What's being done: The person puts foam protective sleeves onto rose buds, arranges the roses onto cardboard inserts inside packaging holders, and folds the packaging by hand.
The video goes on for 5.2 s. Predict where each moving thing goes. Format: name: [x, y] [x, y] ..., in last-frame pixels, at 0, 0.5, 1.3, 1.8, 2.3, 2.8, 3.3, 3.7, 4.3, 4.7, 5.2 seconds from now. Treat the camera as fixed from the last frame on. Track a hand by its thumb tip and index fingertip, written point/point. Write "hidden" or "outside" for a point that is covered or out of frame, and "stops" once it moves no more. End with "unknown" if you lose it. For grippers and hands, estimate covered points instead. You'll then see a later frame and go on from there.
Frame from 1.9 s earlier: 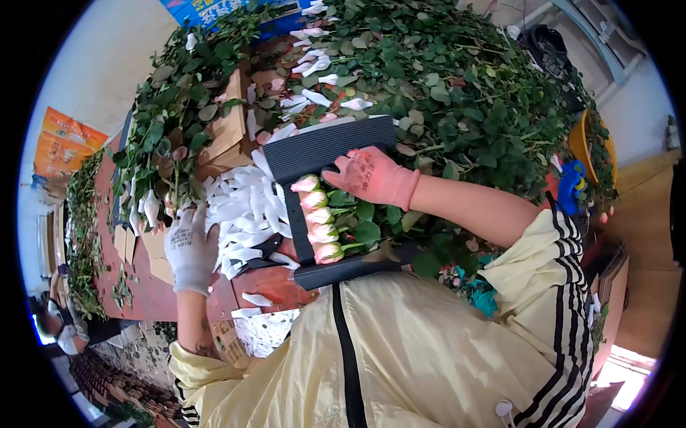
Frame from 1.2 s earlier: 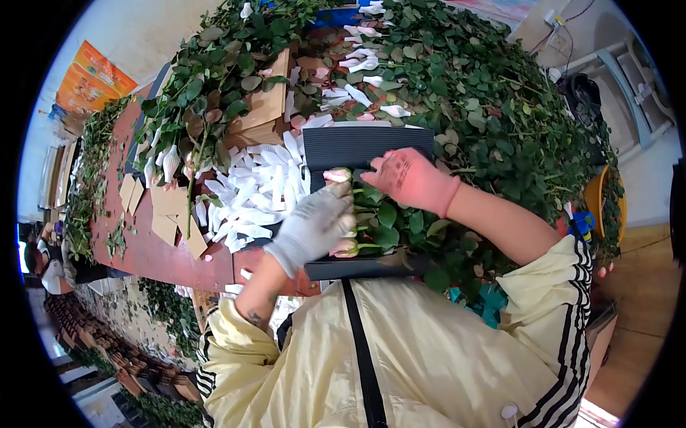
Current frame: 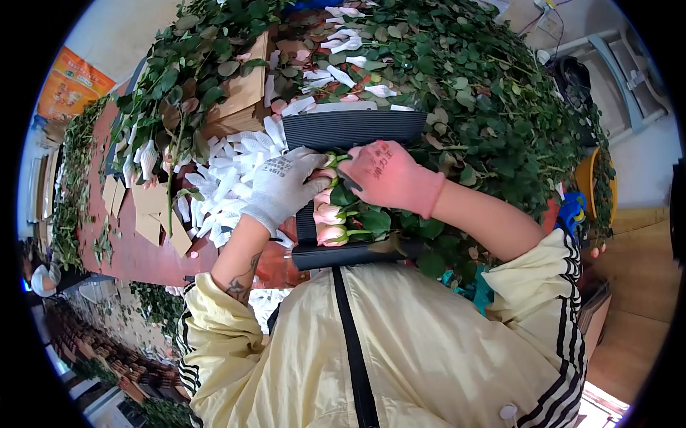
black corrugated wrapping sheet: [352, 187] [352, 187] [352, 187] [352, 187] [352, 187] [352, 187] [352, 187] [352, 187] [352, 187] [349, 169] [356, 200]
small brown cardboard insert: [179, 235] [179, 235] [179, 235] [179, 235] [179, 235] [179, 235] [168, 226] [163, 265] [336, 199] [338, 199] [348, 225]
left hand: [322, 179]/[320, 161] [327, 182]/[330, 160] [326, 202]/[327, 161] [325, 198]/[327, 161] [330, 213]/[328, 161] [229, 248]/[227, 227] [183, 235]/[157, 238] [193, 280]/[148, 263] [317, 236]/[310, 202] [340, 241]/[342, 217] [347, 236]/[346, 207]
right hand: [354, 189]/[356, 175] [352, 202]/[354, 188] [358, 211]/[361, 194] [356, 225]/[360, 211] [362, 243]/[359, 226] [391, 226]/[367, 196] [356, 279]/[344, 243] [320, 292]/[310, 257] [354, 185]/[364, 190] [368, 119]/[375, 95] [381, 199]/[380, 193]

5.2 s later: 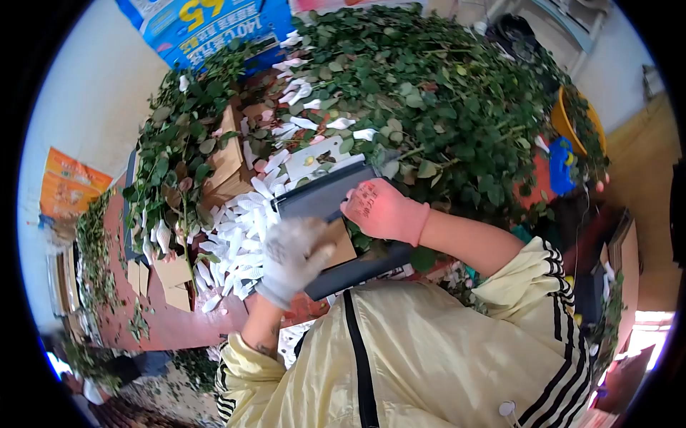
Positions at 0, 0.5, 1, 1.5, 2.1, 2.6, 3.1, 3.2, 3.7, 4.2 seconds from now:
left hand: [333, 252]/[325, 228] [338, 244]/[339, 209] [317, 229]/[321, 223] [321, 237]/[313, 231] [321, 234]/[314, 228] [307, 236]/[299, 227] [303, 242]/[288, 225] [303, 241]/[292, 227] [306, 238]/[303, 229] [313, 231]/[305, 223]
right hand: [354, 213]/[352, 209] [392, 291]/[382, 286] [403, 220]/[360, 217] [422, 236]/[438, 196] [393, 220]/[387, 191] [348, 219]/[338, 199] [350, 214]/[343, 200] [351, 213]/[343, 198] [357, 216]/[352, 187] [356, 219]/[347, 196]

